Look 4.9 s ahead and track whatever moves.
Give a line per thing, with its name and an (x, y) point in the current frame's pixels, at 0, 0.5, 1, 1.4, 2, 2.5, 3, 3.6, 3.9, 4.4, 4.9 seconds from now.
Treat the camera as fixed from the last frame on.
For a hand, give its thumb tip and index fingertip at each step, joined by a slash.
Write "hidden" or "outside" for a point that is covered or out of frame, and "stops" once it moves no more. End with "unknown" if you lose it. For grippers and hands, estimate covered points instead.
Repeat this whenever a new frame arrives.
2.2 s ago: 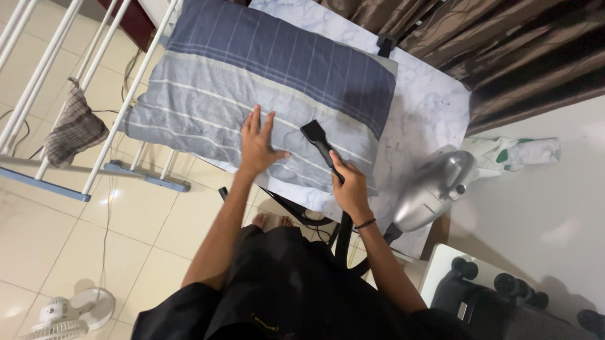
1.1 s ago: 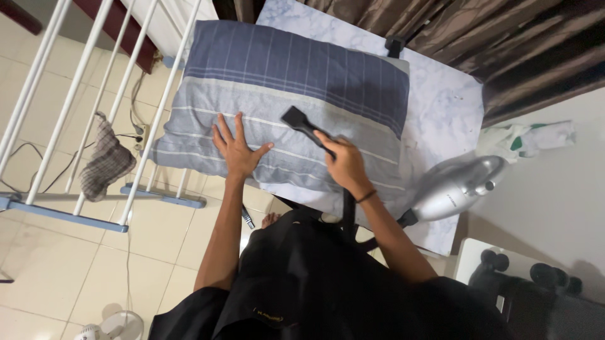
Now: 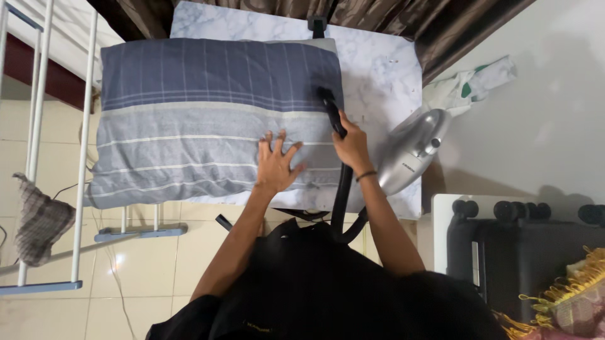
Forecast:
black vacuum nozzle with hose: (333, 111) (328, 130) (322, 74) (321, 83) (306, 116) (297, 61) (299, 112) (284, 98) (279, 63) (277, 96) (268, 96)
left hand: (304, 163)/(299, 140) (308, 135)/(298, 112) (307, 136)/(298, 112) (308, 135)/(299, 111) (292, 127)/(278, 102) (293, 132)/(279, 107) (292, 132)/(277, 108) (258, 114)/(245, 96) (258, 113)/(245, 95) (259, 114)/(247, 96) (261, 117)/(246, 98)
right hand: (335, 134)/(341, 110) (330, 153)/(335, 130) (324, 93)/(327, 72) (323, 101)/(327, 80) (313, 144)/(311, 118) (305, 84)/(304, 60) (308, 138)/(304, 112) (288, 122)/(288, 100) (283, 80)/(284, 61) (284, 114)/(282, 97) (273, 119)/(271, 97)

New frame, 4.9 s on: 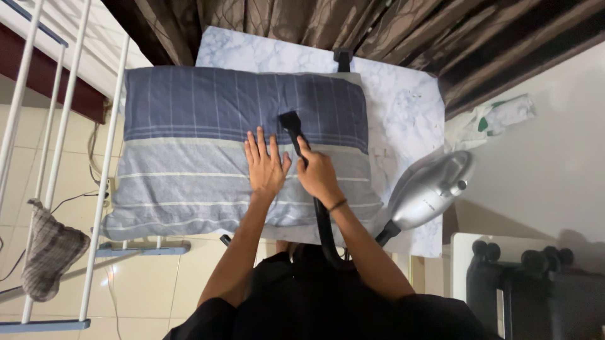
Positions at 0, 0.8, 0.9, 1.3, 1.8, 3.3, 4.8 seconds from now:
black vacuum nozzle with hose: (296, 135) (289, 133) (291, 144) (284, 137) (284, 126) (266, 153) (239, 156)
left hand: (285, 152)/(271, 134) (288, 152)/(270, 135) (289, 153)/(269, 135) (293, 155)/(266, 134) (282, 169)/(262, 140) (257, 168)/(231, 148) (257, 176)/(245, 164)
right hand: (300, 158)/(298, 136) (296, 156)/(294, 133) (298, 170)/(295, 145) (289, 161)/(287, 137) (291, 149)/(289, 123) (282, 176)/(274, 150) (259, 174)/(245, 154)

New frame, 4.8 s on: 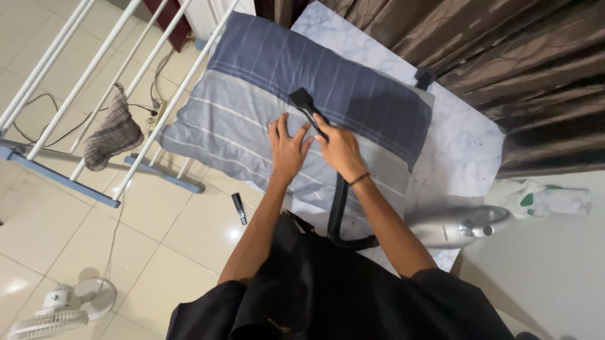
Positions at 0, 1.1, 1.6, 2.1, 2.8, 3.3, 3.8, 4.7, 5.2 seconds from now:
blue and grey striped pillow: (298, 118) (298, 118) (298, 118) (298, 118) (298, 118) (298, 118) (300, 123) (291, 114) (284, 108)
black vacuum nozzle with hose: (310, 111) (317, 97) (344, 135) (339, 99) (369, 142) (389, 119) (398, 159) (408, 161) (395, 166)
left hand: (312, 139)/(309, 123) (311, 134)/(308, 119) (311, 131)/(309, 116) (310, 128)/(308, 112) (349, 157)/(338, 126) (351, 165)/(348, 135) (347, 157)/(352, 130) (301, 137)/(308, 140) (301, 88)/(285, 73)
right hand: (318, 136)/(316, 113) (322, 120)/(321, 100) (347, 159)/(349, 139) (341, 120)/(341, 101) (368, 166)/(374, 146) (389, 138)/(395, 119) (392, 182)/(403, 165) (395, 186)/(413, 170) (383, 188)/(401, 172)

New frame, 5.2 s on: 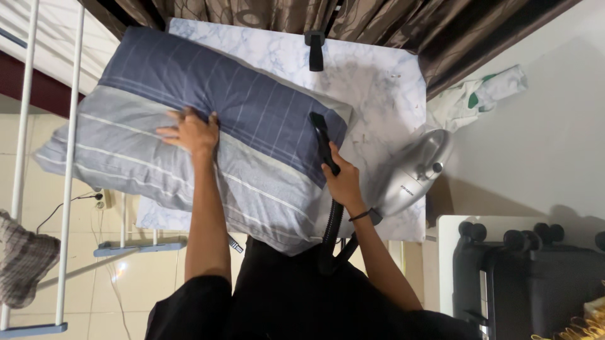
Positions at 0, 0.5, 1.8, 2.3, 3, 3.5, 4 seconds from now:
blue and grey striped pillow: (199, 137) (202, 112) (221, 109) (226, 124) stops
black vacuum nozzle with hose: (323, 140) (328, 147) (330, 137) (290, 147) (297, 128) (297, 98) (281, 148)
left hand: (202, 110)/(177, 106) (219, 93)/(214, 101) (220, 214)/(237, 198) (267, 155)/(237, 131) (269, 162)/(240, 138) stops
right hand: (323, 166)/(331, 142) (324, 172)/(335, 149) (334, 163)/(338, 139) (298, 172)/(297, 148) (305, 154)/(303, 130) (302, 123)/(303, 100) (289, 170)/(282, 146)

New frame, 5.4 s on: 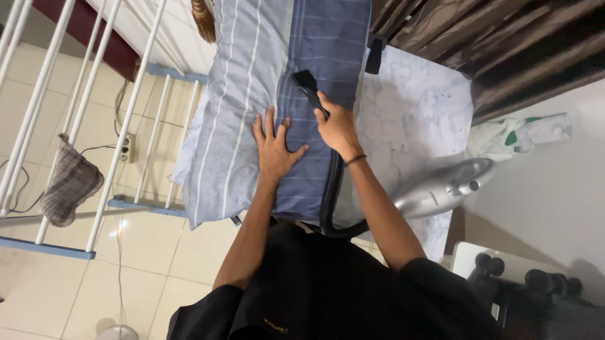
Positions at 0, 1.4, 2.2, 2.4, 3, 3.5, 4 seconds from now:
black vacuum nozzle with hose: (312, 93) (345, 122) (347, 135) (350, 111) (344, 141) (351, 103) (348, 109)
left hand: (305, 149)/(287, 121) (305, 149)/(287, 120) (305, 148)/(285, 120) (305, 148)/(287, 120) (304, 150)/(285, 122) (320, 161)/(314, 136) (302, 196)/(305, 196)
right hand: (317, 113)/(320, 93) (347, 137)/(352, 121) (353, 151)/(355, 136) (350, 122)/(357, 107) (353, 157)/(353, 141) (354, 118)/(358, 103) (352, 124)/(355, 107)

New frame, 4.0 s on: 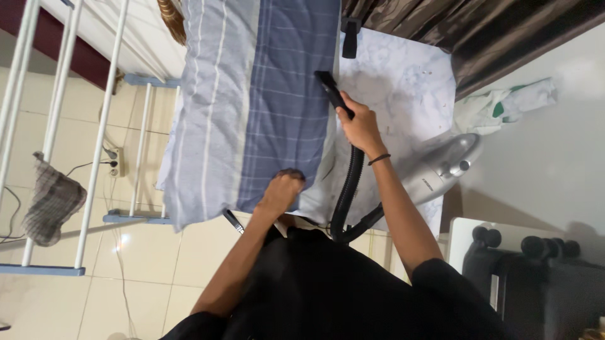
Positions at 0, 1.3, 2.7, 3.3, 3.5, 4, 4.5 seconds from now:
blue and grey striped pillow: (253, 96) (249, 118) (239, 119) (241, 121) (243, 115) (234, 91) (228, 97)
black vacuum nozzle with hose: (333, 93) (358, 76) (343, 108) (346, 110) (348, 109) (340, 118) (327, 85)
left hand: (294, 187)/(297, 186) (312, 165)/(305, 133) (268, 185)/(271, 187) (183, 145)/(148, 148) (188, 135)/(173, 124) (176, 98)/(155, 77) (295, 155)/(277, 109)
right hand: (338, 109)/(340, 91) (356, 88)/(365, 72) (346, 126)/(349, 107) (347, 128)/(353, 109) (348, 129)/(355, 109) (341, 138)/(347, 116) (328, 105)/(333, 82)

